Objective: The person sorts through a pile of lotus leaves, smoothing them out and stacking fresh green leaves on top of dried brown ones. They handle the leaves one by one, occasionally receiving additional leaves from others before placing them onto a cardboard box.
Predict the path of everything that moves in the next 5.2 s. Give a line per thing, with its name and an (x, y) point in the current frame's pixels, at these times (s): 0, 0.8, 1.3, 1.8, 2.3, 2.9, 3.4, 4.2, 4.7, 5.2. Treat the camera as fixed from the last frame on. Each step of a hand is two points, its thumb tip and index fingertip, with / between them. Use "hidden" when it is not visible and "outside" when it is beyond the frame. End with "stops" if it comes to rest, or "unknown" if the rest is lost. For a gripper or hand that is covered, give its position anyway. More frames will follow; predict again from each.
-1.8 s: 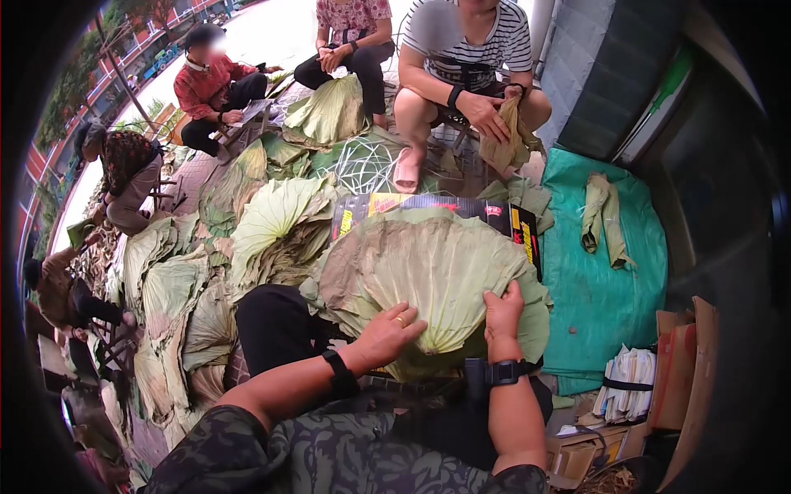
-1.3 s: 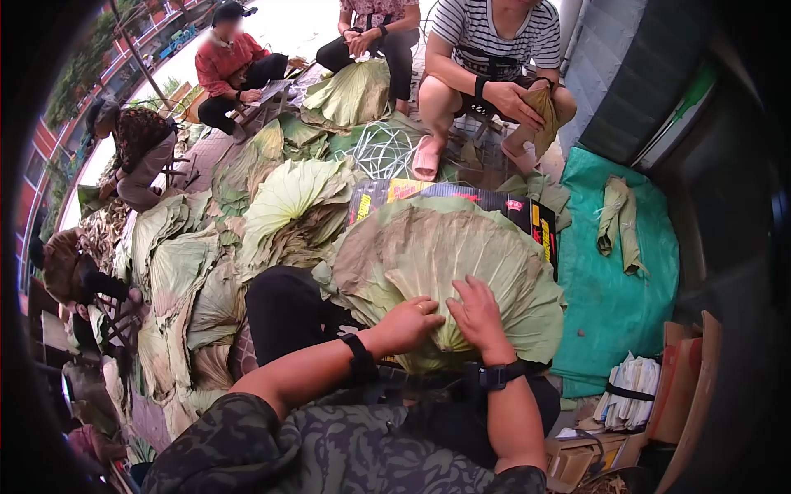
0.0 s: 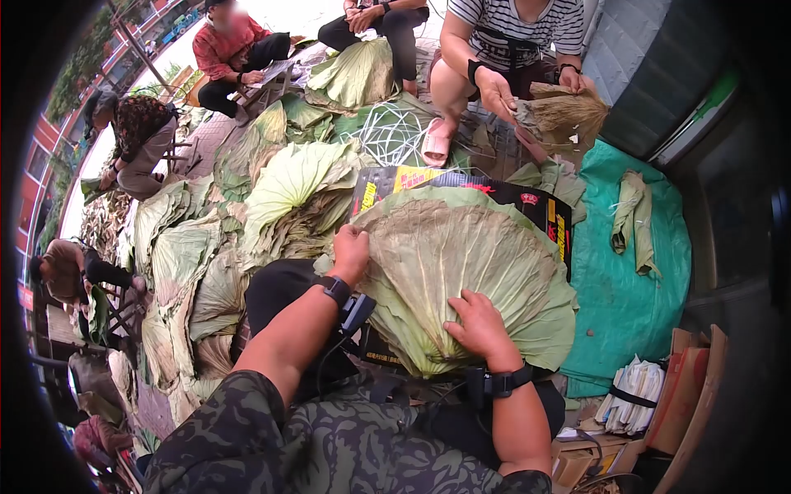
tan dried lotus leaf: hidden (481, 140) (481, 140) (508, 132) (485, 257) (461, 266) (456, 265) (465, 264) (472, 273) (472, 273)
left hand: (363, 232)/(362, 232) (402, 257)/(388, 222) (435, 234)/(430, 188) (479, 153)/(485, 148) (446, 273)/(459, 263) (419, 264)/(416, 254) (411, 268)/(396, 256) (441, 297)/(435, 256) (472, 134)/(467, 144) (499, 189)/(512, 168)
right hand: (448, 325)/(452, 302) (447, 326)/(452, 301) (470, 325)/(479, 302) (472, 313)/(480, 296) (511, 277)/(511, 256) (512, 283)/(529, 267) (507, 292)/(519, 277) (478, 309)/(494, 285) (481, 308)/(495, 293) (486, 297)/(497, 280)

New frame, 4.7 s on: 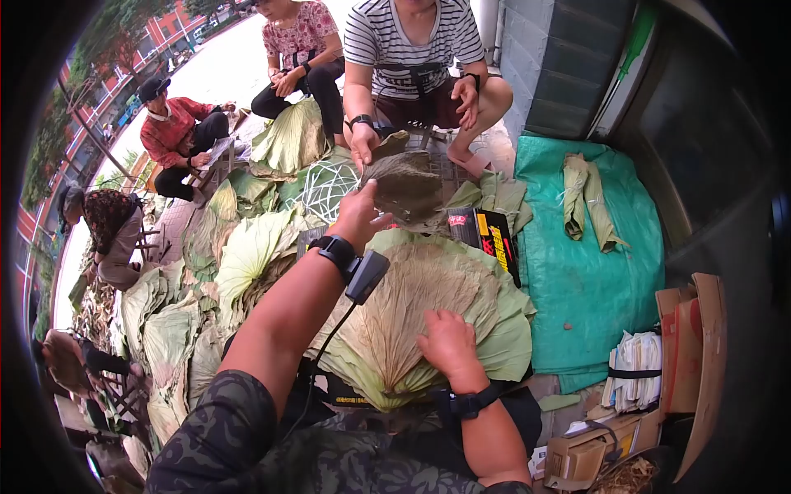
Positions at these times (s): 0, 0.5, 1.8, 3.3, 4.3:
wrinkled brown dried lotus leaf: (405, 185) hidden (387, 309) (362, 373) (362, 373)
left hand: (373, 181)/(375, 190) (376, 233)/(381, 211) (352, 331)/(342, 319) (249, 399)/(248, 296) unknown
right hand: (421, 337)/(432, 321) (420, 327)/(429, 309) (422, 350)/(427, 321) (436, 340)/(446, 323) (436, 349)/(446, 332)

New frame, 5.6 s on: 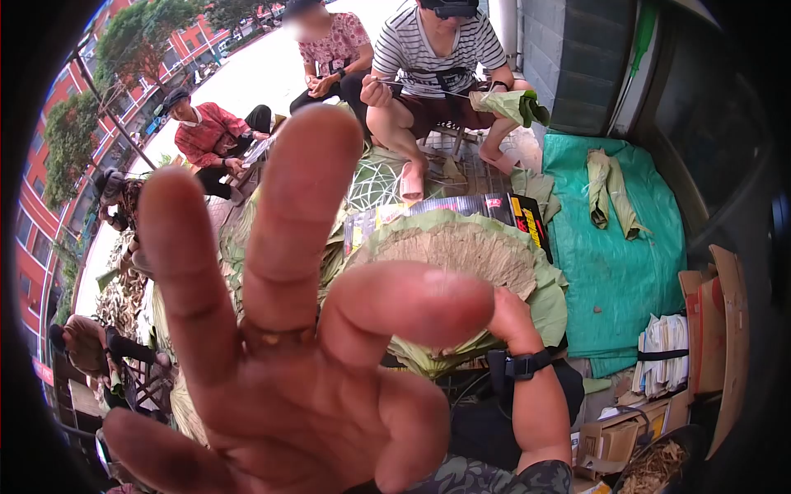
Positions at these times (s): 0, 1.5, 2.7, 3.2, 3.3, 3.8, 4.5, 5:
left hand: (105, 388)/(189, 161) (500, 340)/(500, 299) (449, 362)/(454, 320) stops

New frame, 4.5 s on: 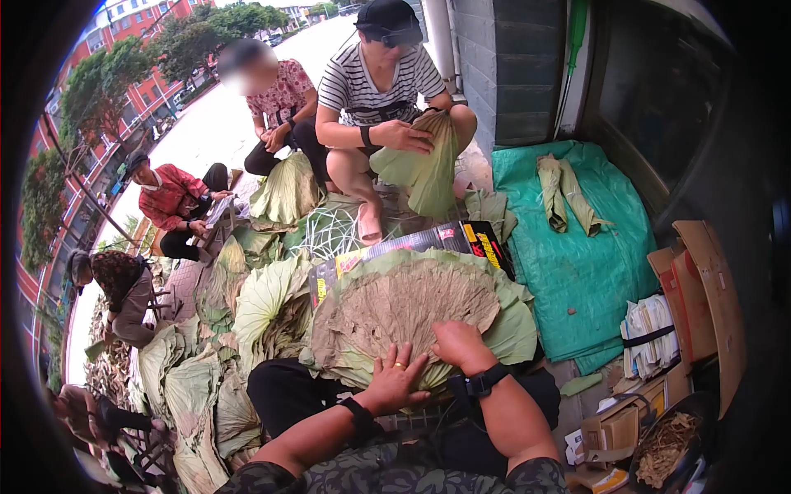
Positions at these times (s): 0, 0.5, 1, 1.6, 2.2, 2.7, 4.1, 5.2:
large fresh green lotus leaf: (418, 170) (418, 170) (418, 170) (416, 211) (403, 284) (379, 286) (355, 300) (367, 317)
right hand: (434, 348)/(440, 335) (433, 347)/(440, 335) (435, 345)/(441, 333) (435, 316)/(438, 296) (460, 298)/(457, 275) (462, 315)/(457, 309) (443, 297)/(447, 290) (469, 327)/(477, 301)

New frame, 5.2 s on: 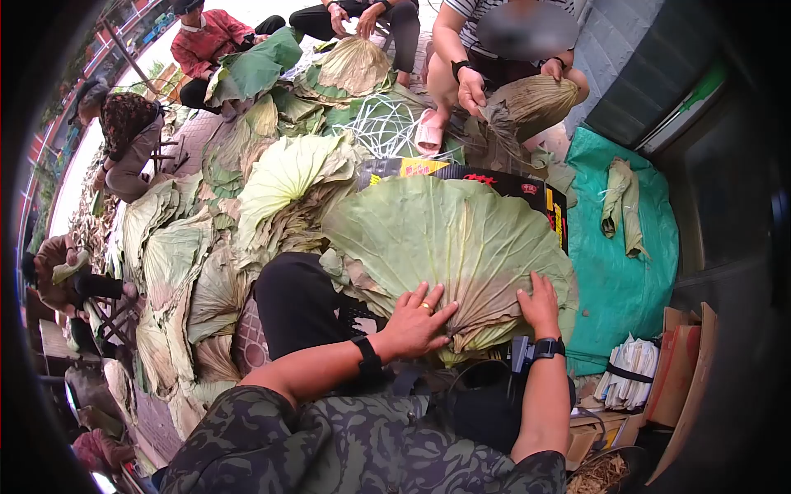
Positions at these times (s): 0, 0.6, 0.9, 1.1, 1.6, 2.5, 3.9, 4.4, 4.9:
large fresh green lotus leaf: (451, 253) (414, 225) stops
small brown lotus leaf with holes: (497, 142) (497, 142) (490, 140) (519, 145) (468, 248) (464, 256) (498, 256) hidden hidden
gray-brown dried lotus leaf: hidden hidden hidden hidden hidden hidden (558, 106) (499, 248) (477, 247)
left hand: (445, 339)/(454, 303) (437, 338)/(452, 310) (438, 333)/(451, 309) (457, 310)/(464, 293) (451, 272)/(449, 263) (415, 253)/(406, 245) (496, 116)/(495, 111) (442, 255)/(458, 255) (424, 246)/(418, 239)
right hand: (517, 292)/(533, 270) (492, 158)/(513, 126) (496, 146)/(505, 147) (535, 156)/(532, 157) (515, 286)/(503, 276) (508, 289)/(545, 276) (502, 286)/(511, 266) (531, 264)/(527, 251) (518, 261)/(519, 260)

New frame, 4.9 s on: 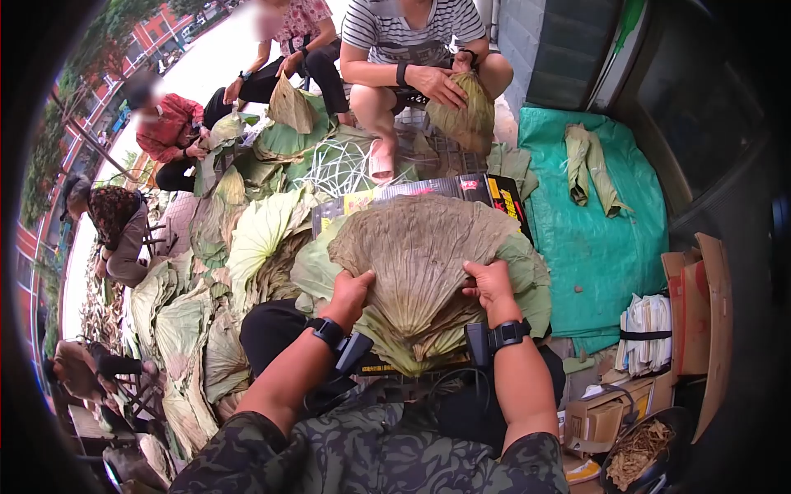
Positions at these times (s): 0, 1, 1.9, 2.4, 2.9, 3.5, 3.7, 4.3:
olive-brown lotus leaf: (463, 111) (463, 111) (463, 111) (449, 101) (445, 255) (418, 263) (420, 252) (425, 253)
left hand: (371, 269)/(368, 264) (368, 287)/(364, 291) (409, 155)/(415, 139) (378, 134)/(381, 134) (367, 264)/(385, 261) (367, 283)/(362, 276) (370, 287)/(365, 283) (400, 279)/(387, 243)
right hand: (464, 259)/(469, 258) (448, 282)/(462, 255) (433, 310)/(437, 293) (431, 277)/(435, 258) (473, 266)/(473, 247) (473, 256)/(483, 242) (483, 258)/(496, 245) (434, 291)/(444, 257)

